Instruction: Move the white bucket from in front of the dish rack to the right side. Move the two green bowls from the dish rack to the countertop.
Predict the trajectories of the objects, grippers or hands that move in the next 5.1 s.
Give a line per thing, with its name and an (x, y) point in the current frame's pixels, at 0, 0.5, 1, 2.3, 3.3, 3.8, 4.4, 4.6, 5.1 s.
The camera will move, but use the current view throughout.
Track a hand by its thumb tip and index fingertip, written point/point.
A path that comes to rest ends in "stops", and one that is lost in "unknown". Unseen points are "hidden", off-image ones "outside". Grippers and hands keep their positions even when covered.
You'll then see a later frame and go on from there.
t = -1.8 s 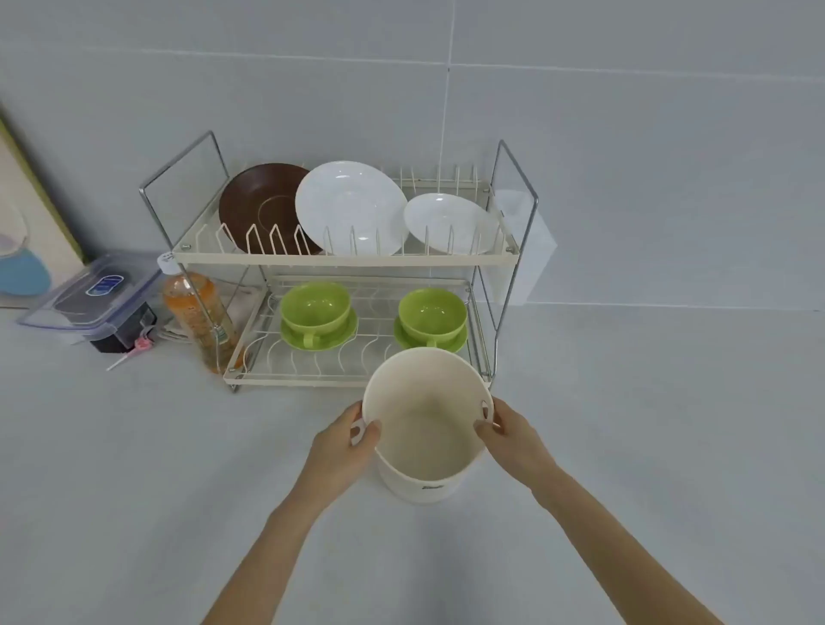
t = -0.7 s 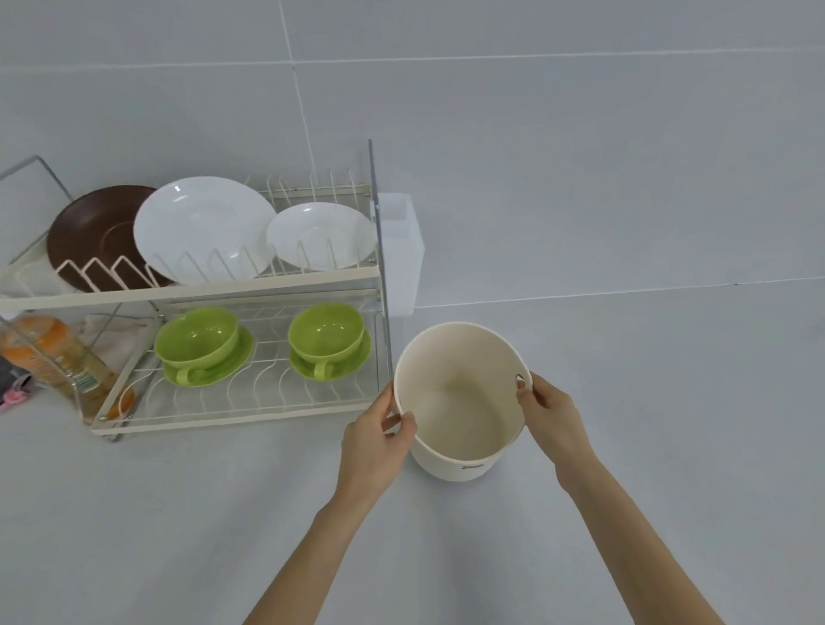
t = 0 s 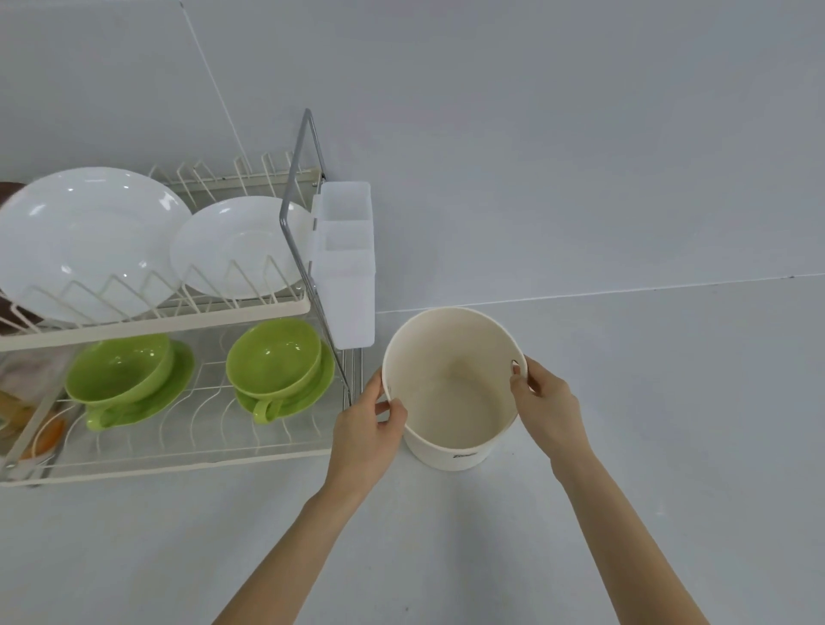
green bowl with handle: (275, 361) (275, 361) (275, 361) (263, 366) (250, 544) stops
green saucer: (285, 381) (285, 381) (285, 381) (277, 394) (265, 568) stops
green saucer: (138, 387) (138, 387) (138, 387) (138, 387) (138, 387) (138, 387) (138, 387) (135, 392) (111, 407)
left hand: (396, 396)/(401, 362) (368, 418)/(366, 376) (212, 487)/(226, 421) (223, 378)/(237, 392) (192, 575)/(213, 544) (190, 556)/(198, 523) (47, 405)/(68, 404) (72, 367)/(92, 385) (67, 397)/(82, 402)
right hand: (520, 366)/(497, 351) (481, 410)/(506, 350) (344, 477)/(349, 410) (293, 382)/(291, 400) (284, 573)/(294, 567) (272, 555)/(317, 519) (157, 404)/(182, 404) (151, 369)/(183, 391) (144, 383)/(158, 396)

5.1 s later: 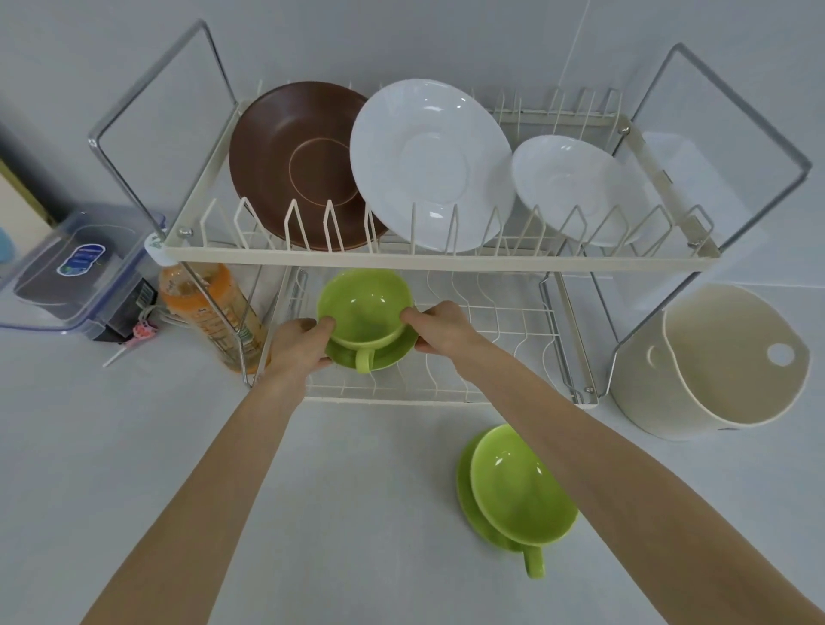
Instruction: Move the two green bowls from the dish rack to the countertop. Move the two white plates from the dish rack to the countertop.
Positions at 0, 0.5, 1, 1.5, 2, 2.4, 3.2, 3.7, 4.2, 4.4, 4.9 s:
green bowl with handle: (365, 309) (369, 434) (368, 482) (366, 472) stops
green saucer: (369, 336) (373, 469) (370, 514) (409, 490) stops
large white plate: (432, 165) (432, 165) (432, 165) (432, 165) (432, 165) (432, 165) (429, 177) (424, 176) (388, 100) (386, 118) (423, 427)
small white plate: (580, 189) (580, 189) (580, 189) (580, 189) (580, 189) (580, 189) (569, 201) (577, 186) (629, 60) (696, 88) (679, 438)
left hand: (330, 321)/(340, 328) (324, 454)/(320, 431) (331, 502)/(322, 478) (337, 486)/(311, 450) (413, 349)/(417, 313) (458, 138)/(449, 104) (365, 155)/(357, 140) (355, 155)/(354, 135) (305, 126)/(299, 99) (295, 169)/(293, 133) (337, 513)/(344, 465)
right hand: (401, 317)/(406, 332) (420, 453)/(422, 466) (413, 498)/(418, 512) (413, 488)/(409, 472) (516, 405)/(490, 338) (637, 185)/(605, 124) (566, 155)/(556, 137) (586, 97)/(570, 97) outside outside outside/(808, 436)

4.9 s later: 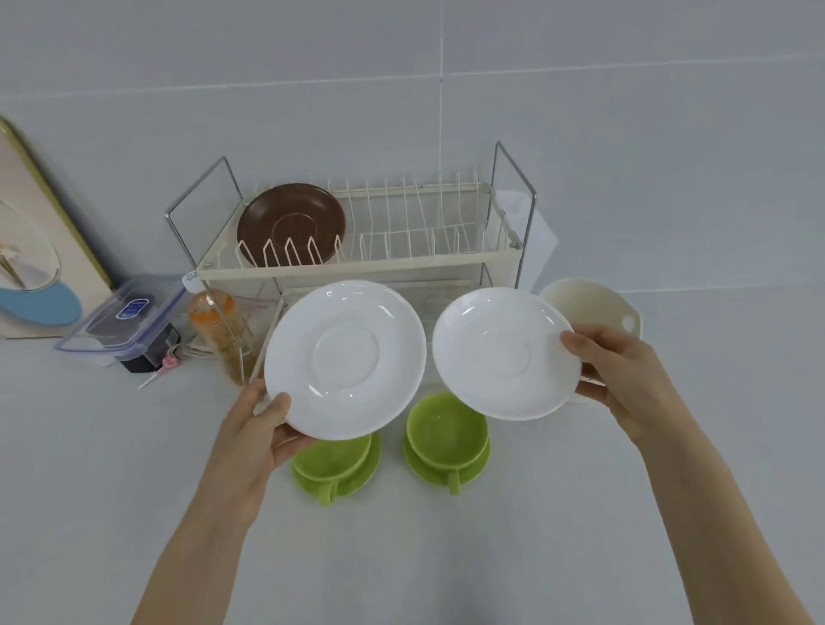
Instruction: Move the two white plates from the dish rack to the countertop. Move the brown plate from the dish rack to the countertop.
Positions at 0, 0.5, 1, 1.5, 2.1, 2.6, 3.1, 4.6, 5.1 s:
large white plate: (346, 358) (383, 510) (393, 554) (394, 542) stops
small white plate: (507, 353) (528, 497) (521, 529) (518, 534) (516, 523) stops
brown plate: (291, 228) (291, 228) (291, 228) (291, 228) (291, 228) (291, 228) (291, 228) (267, 332) (258, 524)
left hand: (287, 393)/(292, 368) (333, 551)/(339, 529) (346, 595)/(350, 575) (343, 567)/(343, 538) (338, 481)/(333, 456) (296, 281)/(296, 254) (262, 206)/(257, 186) (188, 325)/(197, 287) (174, 532)/(195, 497)
right hand: (564, 332)/(553, 328) (581, 484)/(569, 479) (573, 520)/(566, 515) (574, 523)/(561, 511) (523, 447)/(521, 409) (424, 292)/(414, 250) (344, 207)/(345, 188) (346, 322)/(315, 305) (318, 507)/(313, 494)

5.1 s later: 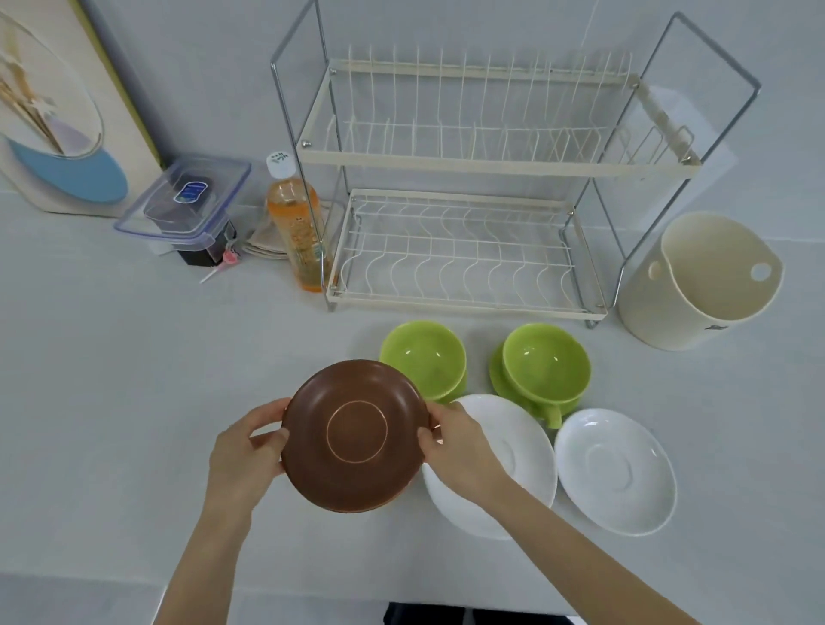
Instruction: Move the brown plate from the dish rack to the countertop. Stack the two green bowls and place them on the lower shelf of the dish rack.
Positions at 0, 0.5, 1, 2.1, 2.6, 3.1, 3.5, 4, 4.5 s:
green bowl with handle: (545, 363) (545, 363) (545, 363) (548, 358) (648, 364) (728, 393) (724, 395) (740, 383) (658, 351)
green bowl with handle: (424, 358) (424, 358) (424, 358) (422, 354) (530, 338) (638, 368) (636, 369) (635, 365) (631, 383)
brown plate: (356, 434) (345, 463) (337, 462) stops
left hand: (278, 435)/(294, 403) (276, 478)/(286, 447) (308, 436)/(303, 412) (418, 389)/(430, 406) (530, 378)/(547, 399) (635, 405)/(652, 425) (642, 413)/(663, 434) (655, 414)/(673, 421) (662, 421)/(676, 433)
right hand: (422, 427)/(409, 412) (395, 447)/(394, 413) (415, 441)/(401, 419) (568, 394)/(563, 412) (679, 407)/(680, 428) (760, 440)/(765, 462) (743, 441)/(736, 458) (766, 427)/(754, 440) (691, 390)/(684, 410)

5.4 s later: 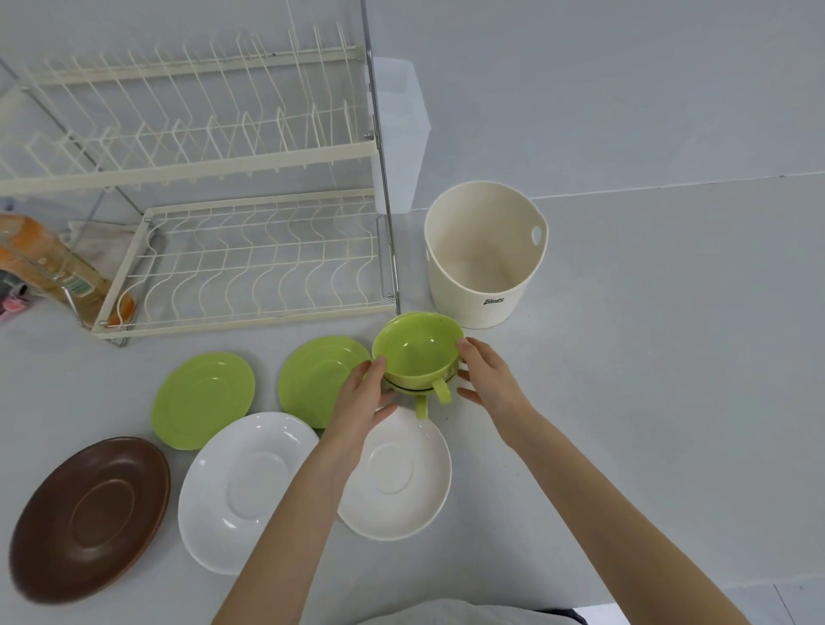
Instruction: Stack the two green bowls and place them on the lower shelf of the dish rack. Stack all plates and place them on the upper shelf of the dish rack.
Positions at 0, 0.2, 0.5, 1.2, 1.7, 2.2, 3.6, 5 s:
green bowl with handle: (419, 348) (418, 348) (405, 337) (228, 295) (172, 240) (184, 231) stops
green bowl with handle: (415, 380) (415, 380) (403, 373) (232, 333) (179, 272) (190, 262) (191, 252) (191, 252)
large white plate: (250, 490) (250, 490) (250, 490) (250, 490) (250, 490) (250, 490) (250, 490) (254, 512)
brown plate: (90, 519) (90, 519) (90, 519) (90, 519) (90, 519) (90, 519) (90, 519) (187, 503)
left hand: (384, 358)/(389, 357) (392, 361)/(397, 360) (374, 354)/(376, 347) (185, 305)/(200, 302) (137, 249)/(156, 248) (149, 237)/(165, 236) (124, 433)/(135, 413) (155, 478)/(148, 483)
right hand: (456, 339)/(455, 341) (454, 340)/(440, 344) (443, 331)/(428, 333) (260, 282)/(255, 290) (207, 231)/(200, 238) (214, 222)/(209, 232) (253, 422)/(249, 408) (284, 439)/(291, 427)

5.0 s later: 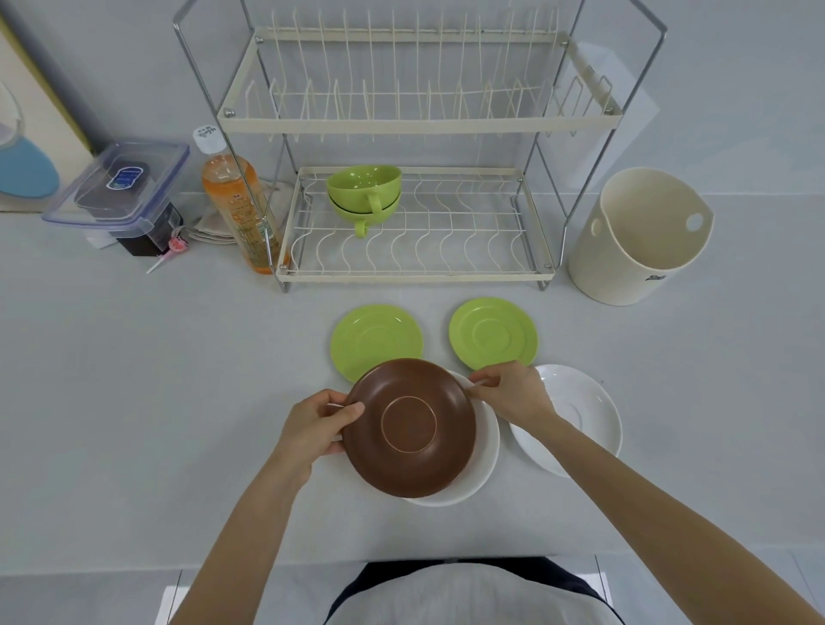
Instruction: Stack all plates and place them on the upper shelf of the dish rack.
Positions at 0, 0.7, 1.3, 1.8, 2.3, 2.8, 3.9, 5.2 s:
green saucer: (492, 335) (492, 335) (492, 335) (492, 335) (492, 335) (492, 335) (460, 385) (431, 433)
large white plate: (445, 446) (442, 504) hidden hidden hidden hidden hidden hidden
small white plate: (567, 419) (567, 419) (560, 423) (537, 393) (444, 414) (433, 438) stops
brown plate: (409, 427) (433, 435) stops
left hand: (363, 406)/(360, 409) (388, 418)/(373, 409) (388, 418)/(373, 413) (389, 419)/(374, 414) (380, 403)/(379, 410) (387, 410)/(378, 408) (384, 408)/(377, 411) (392, 415)/(377, 410)
right hand: (470, 384)/(465, 376) (487, 377)/(478, 372) (579, 379)/(564, 369) (560, 354)/(543, 342) (478, 370)/(467, 358) (518, 345)/(517, 335) (506, 376)/(489, 366) (425, 342)/(429, 346)

